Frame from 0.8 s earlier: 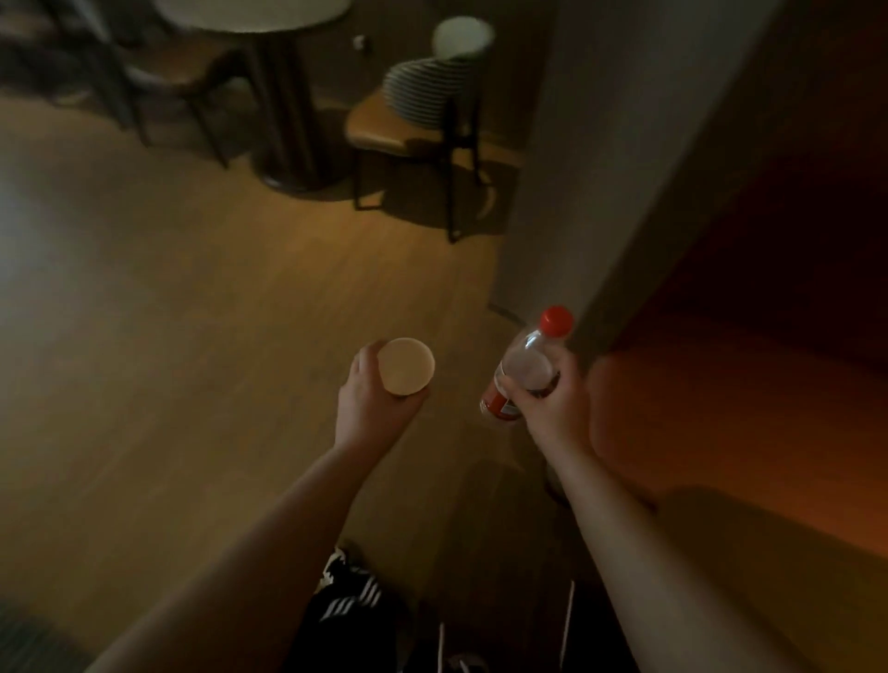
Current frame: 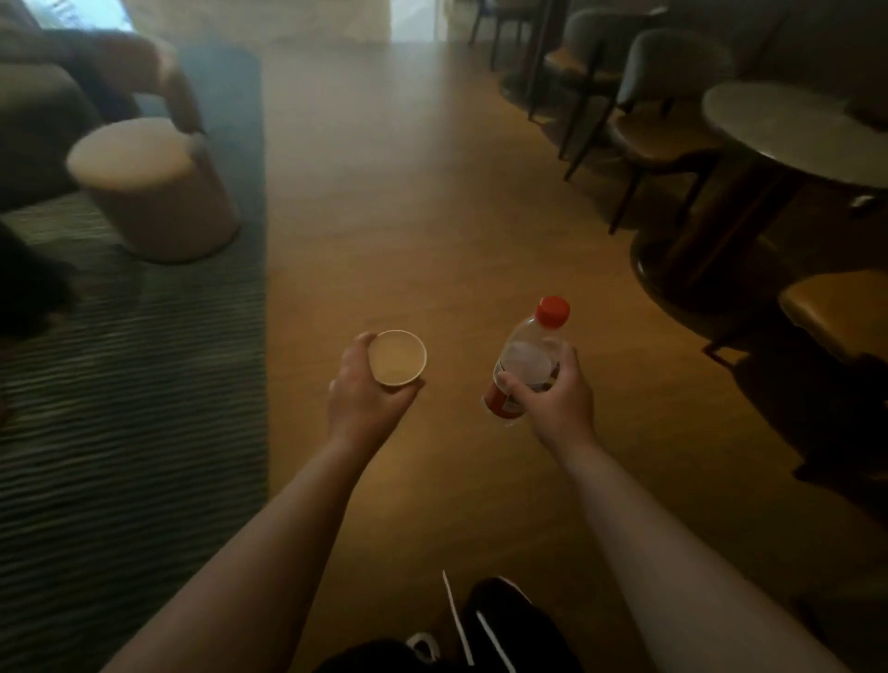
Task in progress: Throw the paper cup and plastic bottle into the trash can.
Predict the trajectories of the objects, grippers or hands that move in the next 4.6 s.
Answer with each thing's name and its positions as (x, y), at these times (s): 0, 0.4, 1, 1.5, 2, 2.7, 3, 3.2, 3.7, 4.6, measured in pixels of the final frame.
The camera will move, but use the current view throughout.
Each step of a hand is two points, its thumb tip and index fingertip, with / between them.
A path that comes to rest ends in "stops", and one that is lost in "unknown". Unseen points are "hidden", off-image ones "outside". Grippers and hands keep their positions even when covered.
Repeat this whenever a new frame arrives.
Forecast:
paper cup: (397, 359) (361, 262) (356, 127) (290, 63) (279, 29) outside outside outside outside outside
clear plastic bottle with red cap: (527, 361) (457, 246) (425, 116) (348, 49) (327, 20) outside outside outside outside outside
left hand: (422, 379)/(374, 332) (382, 274)/(343, 246) (371, 136)/(341, 115) (305, 68)/(277, 53) (291, 33)/(267, 20) outside outside outside outside outside
right hand: (501, 372)/(539, 336) (437, 256)/(464, 233) (411, 121)/(429, 107) (336, 55)/(350, 42) (317, 24)/(329, 14) outside outside outside outside outside

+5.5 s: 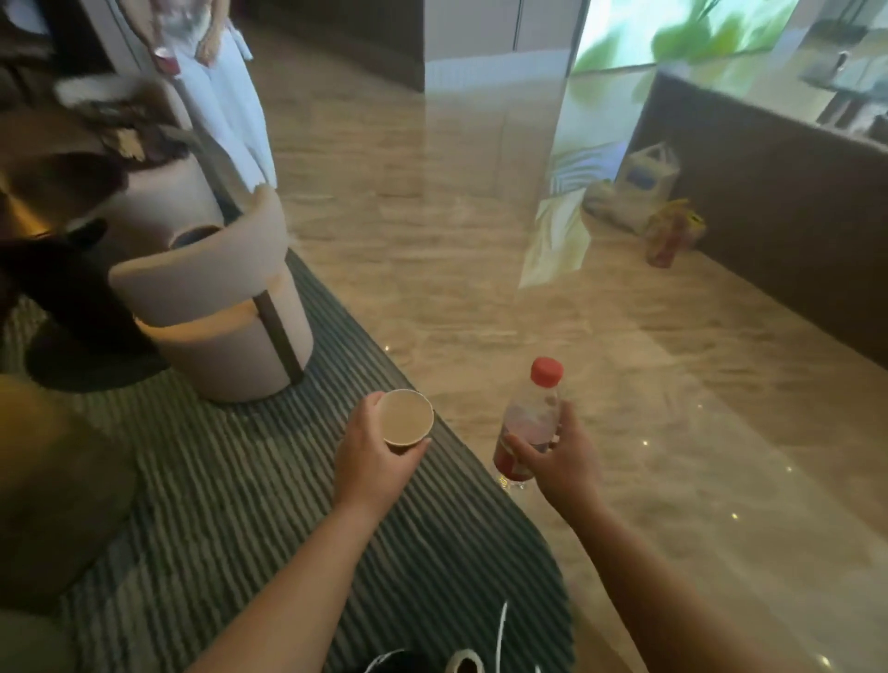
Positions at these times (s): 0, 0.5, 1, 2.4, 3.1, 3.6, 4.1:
paper cup: (404, 419) (443, 252) (455, 182) (372, 132) (259, 117) (216, 128) (185, 168)
clear plastic bottle with red cap: (530, 422) (517, 254) (514, 178) (400, 118) (274, 97) (215, 105) (176, 133)
left hand: (430, 437)/(385, 395) (461, 263)/(430, 239) (470, 191)/(443, 172) (383, 131)/(361, 129) (268, 115)/(248, 117) (223, 126)/(208, 130) (190, 164)/(177, 172)
right hand: (501, 435)/(537, 398) (500, 266)/(519, 245) (502, 184)/(516, 174) (398, 123)/(396, 115) (276, 101)/(268, 96) (220, 108)/(208, 107) (183, 137)/(171, 134)

